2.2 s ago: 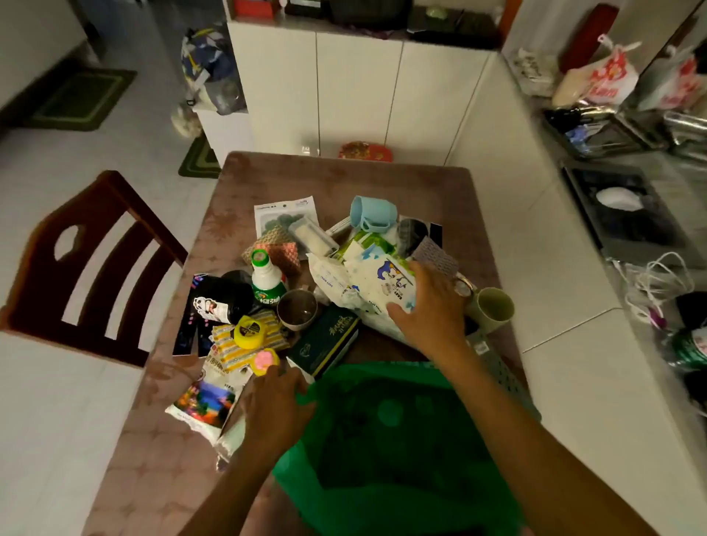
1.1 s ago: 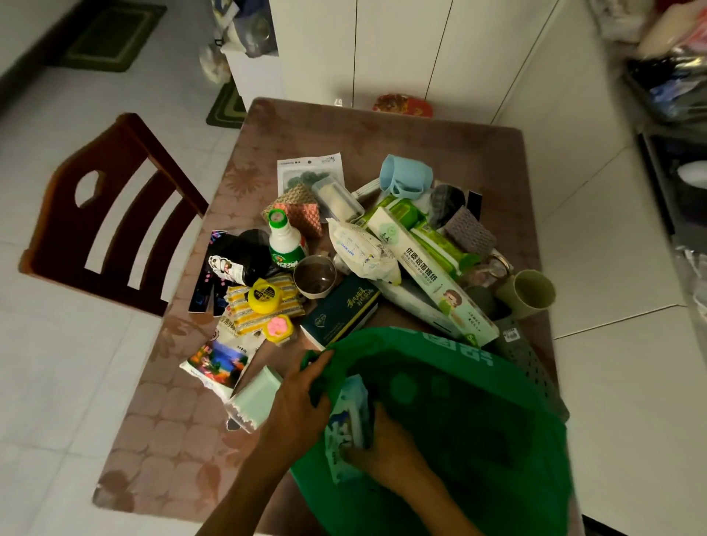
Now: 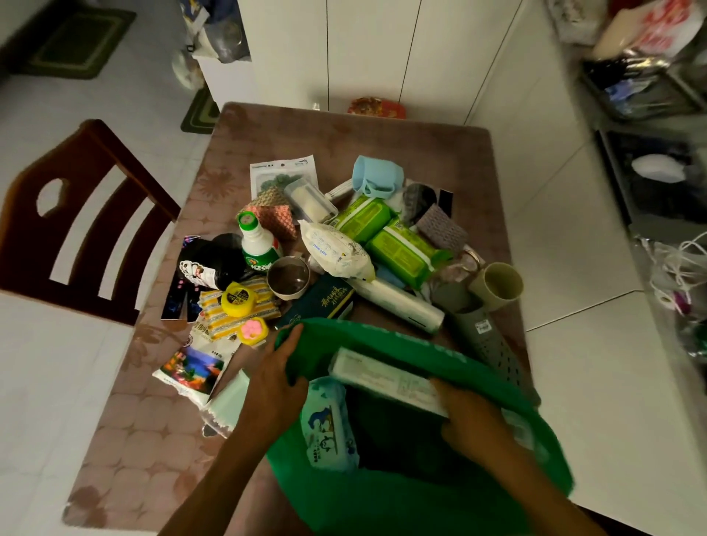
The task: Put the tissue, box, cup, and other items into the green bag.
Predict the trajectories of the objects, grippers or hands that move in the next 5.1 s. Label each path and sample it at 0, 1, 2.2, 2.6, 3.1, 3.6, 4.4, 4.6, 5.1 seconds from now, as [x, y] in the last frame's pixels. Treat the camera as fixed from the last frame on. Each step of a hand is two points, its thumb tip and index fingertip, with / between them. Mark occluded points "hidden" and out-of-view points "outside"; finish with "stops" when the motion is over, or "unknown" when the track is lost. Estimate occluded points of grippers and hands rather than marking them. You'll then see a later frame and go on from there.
green plastic bag: [414, 437] [386, 433] [413, 441] [423, 430] [415, 448] [411, 433] [407, 432] [402, 444] [402, 441]
dark green tissue box: [318, 304] [303, 326] [392, 428] stops
grey-green perforated holder: [488, 343] [488, 343] [488, 343] [490, 315] [454, 359] [403, 397] [418, 389] stops
long white plastic roll: [398, 303] [398, 303] [398, 303] [398, 303] [398, 303] [398, 303] [438, 325] [445, 420] [374, 428]
left hand: [304, 375]/[299, 322] [311, 401]/[317, 347] [324, 390]/[332, 332] [322, 392]/[327, 332] [319, 385]/[326, 328] [321, 372]/[329, 314] [302, 375]/[321, 346] [306, 382]/[320, 334] [299, 365]/[324, 317]
right hand: [435, 417]/[425, 378] [333, 327]/[291, 308] [466, 350]/[469, 355] [480, 362]/[502, 335] [462, 435]/[469, 367] [424, 441]/[412, 392] [489, 376]/[491, 342] [534, 490]/[501, 423] [408, 438]/[407, 390]

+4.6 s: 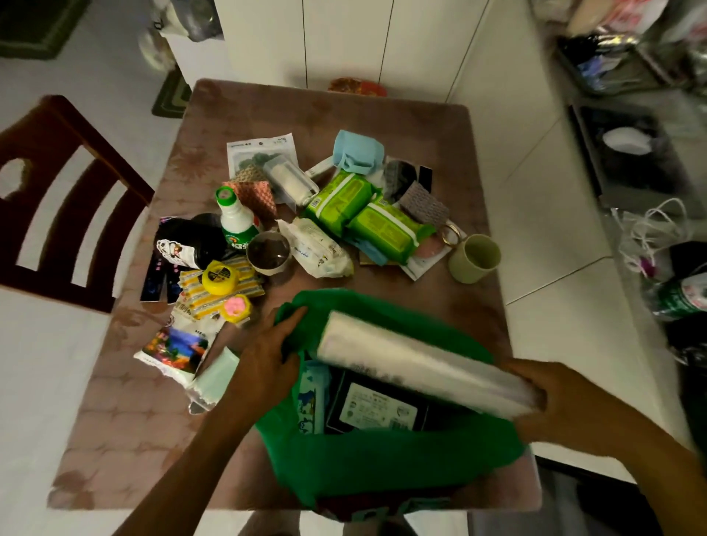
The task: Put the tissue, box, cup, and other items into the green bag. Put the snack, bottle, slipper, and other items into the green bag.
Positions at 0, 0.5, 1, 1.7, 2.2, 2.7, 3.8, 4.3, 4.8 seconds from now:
green plastic bag: [387, 403] [387, 398] [387, 377] [369, 367] [370, 370] [365, 370] [353, 367] [349, 363] [356, 371]
long white plastic roll: [425, 367] [359, 382] [361, 343] stops
white and yellow wipes pack: [316, 249] [316, 249] [316, 249] [354, 221] [290, 378] stops
dark green and beige mug: [270, 253] [270, 253] [270, 253] [270, 253] [270, 253] [305, 227] [338, 368] stops
pale green container with clear lid: [213, 379] [213, 379] [213, 379] [213, 379] [213, 379] [213, 379] [164, 361] [441, 354] [390, 438]
left hand: [292, 352]/[304, 305] [283, 334]/[306, 285] [283, 337]/[300, 298] [287, 347]/[284, 296] [256, 347]/[263, 304] [279, 336]/[273, 286] [188, 360]/[137, 329] [384, 444]/[390, 403] [373, 470]/[380, 465]
right hand: [511, 437]/[481, 379] [394, 403]/[392, 357] [371, 294]/[375, 289] [352, 260]/[362, 239] [290, 304]/[295, 304] [308, 245]/[315, 243] [398, 335]/[394, 315] [447, 383]/[448, 342] [406, 447]/[392, 411]

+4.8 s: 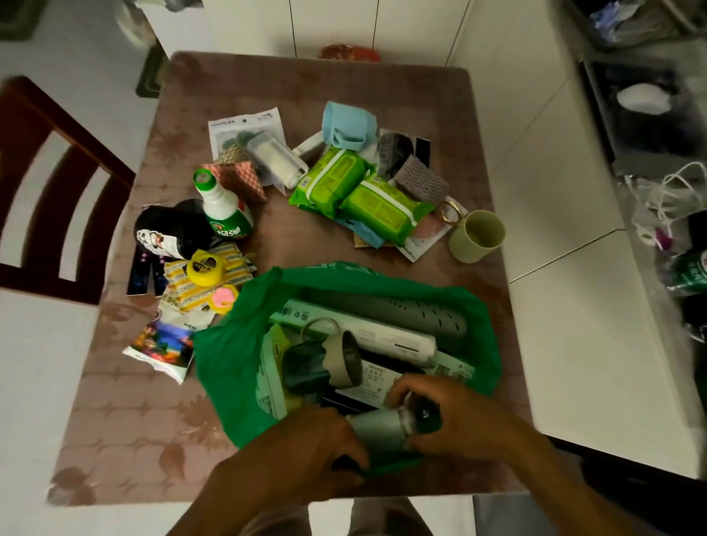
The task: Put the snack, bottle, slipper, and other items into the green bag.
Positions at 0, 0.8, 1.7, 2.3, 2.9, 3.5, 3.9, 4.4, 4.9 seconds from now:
green plastic bag: [348, 365] [345, 364] [350, 372] [361, 376] [376, 369] [358, 366] [372, 365] stops
grey-green perforated holder: [398, 315] [398, 315] [398, 315] [398, 315] [398, 315] [398, 315] [398, 315] [398, 315] [469, 351]
pale green container with clear lid: [387, 431] hidden [356, 435] hidden hidden hidden hidden hidden hidden
light green mug with gold handle: [476, 235] [477, 246] [466, 412] [455, 430] [421, 403] [419, 375] [414, 375] [421, 389] [390, 350]
left hand: [367, 468]/[375, 462] [419, 446]/[419, 403] [488, 478]/[493, 470] [370, 312]/[377, 293] [370, 252]/[382, 236] [425, 407]/[415, 350] [420, 402]/[406, 346] [448, 384]/[431, 350] [438, 350]/[459, 306]
right hand: [402, 441]/[387, 404] [484, 251]/[482, 249] [473, 413]/[494, 427] [472, 443]/[479, 454] [427, 381]/[429, 397] [433, 320]/[412, 296] [505, 319]/[510, 315] [520, 340]/[499, 328] [550, 350]/[535, 345]

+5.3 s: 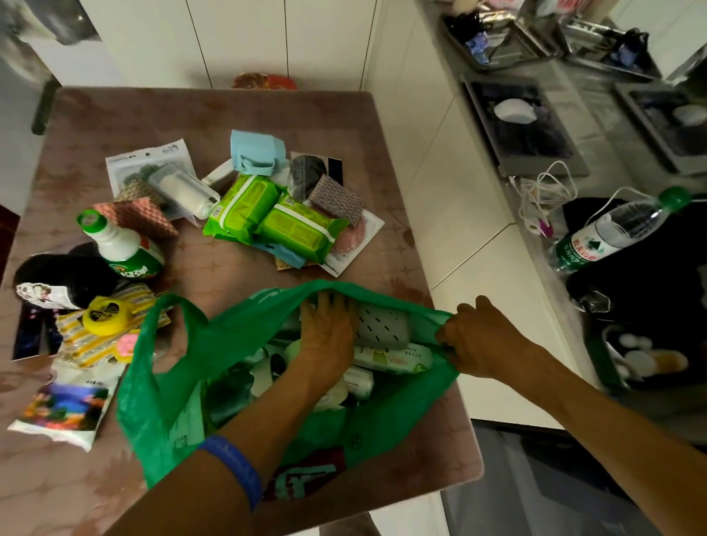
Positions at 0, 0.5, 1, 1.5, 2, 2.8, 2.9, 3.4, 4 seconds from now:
green plastic bag: [287, 387] [279, 386] [292, 384] [293, 384] [290, 390] [236, 406] [292, 381] [266, 394] [212, 442]
grey-green perforated holder: [370, 326] [332, 320] [320, 313] [352, 320] stops
dark green and beige mug: [243, 387] [243, 387] [243, 387] [243, 387] [243, 387] [243, 387] [243, 387] [255, 373] hidden
light green mug with gold handle: [304, 365] [304, 365] [304, 365] [323, 371] [372, 389] hidden hidden hidden hidden
round yellow item with strap: [106, 315] [106, 315] [106, 315] [106, 315] [106, 315] [106, 315] [106, 315] [99, 307] [80, 278]
yellow striped sponge cloth: [110, 326] [110, 326] [110, 326] [110, 326] [110, 326] [110, 326] [110, 326] [115, 320] [78, 383]
left hand: [340, 332]/[346, 284] [398, 382]/[422, 328] [386, 354]/[401, 308] [318, 401]/[320, 325] [206, 356]/[165, 290] [38, 384]/[91, 349] outside/[36, 337] [127, 334]/[123, 296] [138, 441]/[132, 355]
right hand: [448, 349]/[448, 350] [450, 350]/[443, 354] [485, 371]/[484, 374] [452, 384]/[444, 404] [407, 344]/[386, 354] [283, 408]/[273, 365] [314, 412]/[296, 353] [292, 354]/[278, 330] [166, 410]/[170, 335]

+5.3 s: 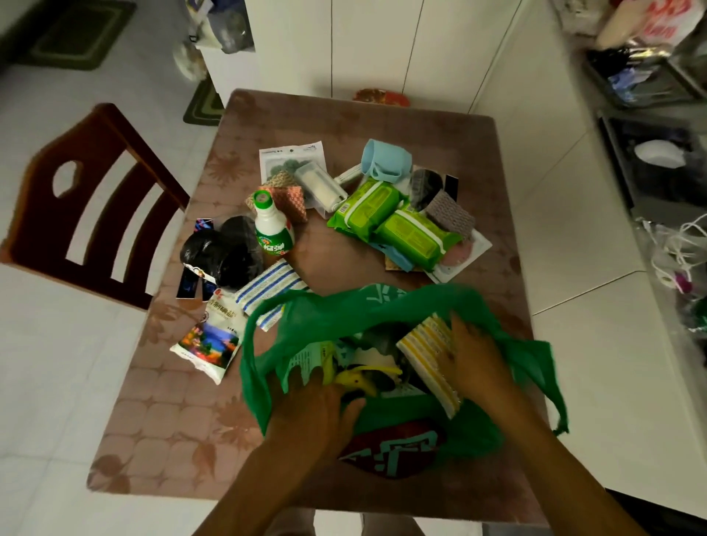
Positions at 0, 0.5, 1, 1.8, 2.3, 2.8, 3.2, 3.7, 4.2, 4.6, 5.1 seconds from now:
green plastic bag: [392, 376] [388, 372] [388, 372] [410, 374] stops
white snack packet with colorful picture: [212, 337] [204, 353] [194, 372] [389, 387] [345, 341] [336, 332] stops
blue striped sponge cloth: [271, 293] [271, 293] [271, 293] [271, 293] [271, 293] [237, 262] [372, 345] [381, 325] [378, 338] stops
small bottle with yellow and pink cap: [279, 309] [279, 309] [279, 309] [279, 309] [279, 309] hidden hidden hidden [289, 319] [206, 277] [262, 293]
right hand: [442, 353]/[446, 324] [380, 397]/[361, 383] [358, 359]/[345, 350] [376, 368]/[379, 359] [360, 345]/[359, 332] [395, 373]/[381, 369] [413, 337]/[410, 309] [341, 372]/[334, 351] [375, 371]/[359, 368] [406, 378]/[381, 368] [418, 360]/[406, 357]

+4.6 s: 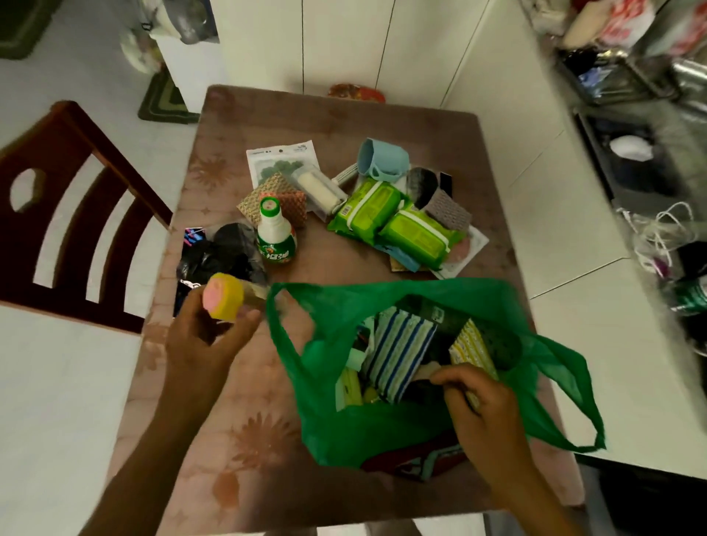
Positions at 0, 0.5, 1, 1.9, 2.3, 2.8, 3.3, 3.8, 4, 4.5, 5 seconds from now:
green plastic bag: [414, 376] [414, 376] [416, 371] [437, 379] [437, 379] [445, 388] [447, 373] [445, 379] [443, 382] [625, 407] [562, 390]
small bottle with yellow and pink cap: [230, 298] [351, 325] [412, 381] [408, 376] stops
black bag roll with cartoon label: [210, 265] [210, 265] [210, 265] [209, 256] [482, 377] [518, 359] [475, 362] [425, 365] stops
left hand: [262, 313]/[244, 288] [388, 360]/[341, 319] [422, 377]/[388, 356] [220, 260]/[180, 241] [530, 455]/[488, 345] [344, 366]/[347, 344] [297, 304]/[310, 314] [376, 319]/[347, 294] [393, 316]/[366, 303] [474, 177]/[466, 214] [451, 288]/[429, 326]
right hand: [447, 385]/[428, 379] [460, 366]/[455, 366] [464, 366]/[463, 367] [438, 350]/[432, 341] [463, 368]/[438, 323] [513, 350]/[504, 311] [345, 373]/[343, 318] [571, 384]/[565, 366] [564, 307]/[561, 283] outside outside

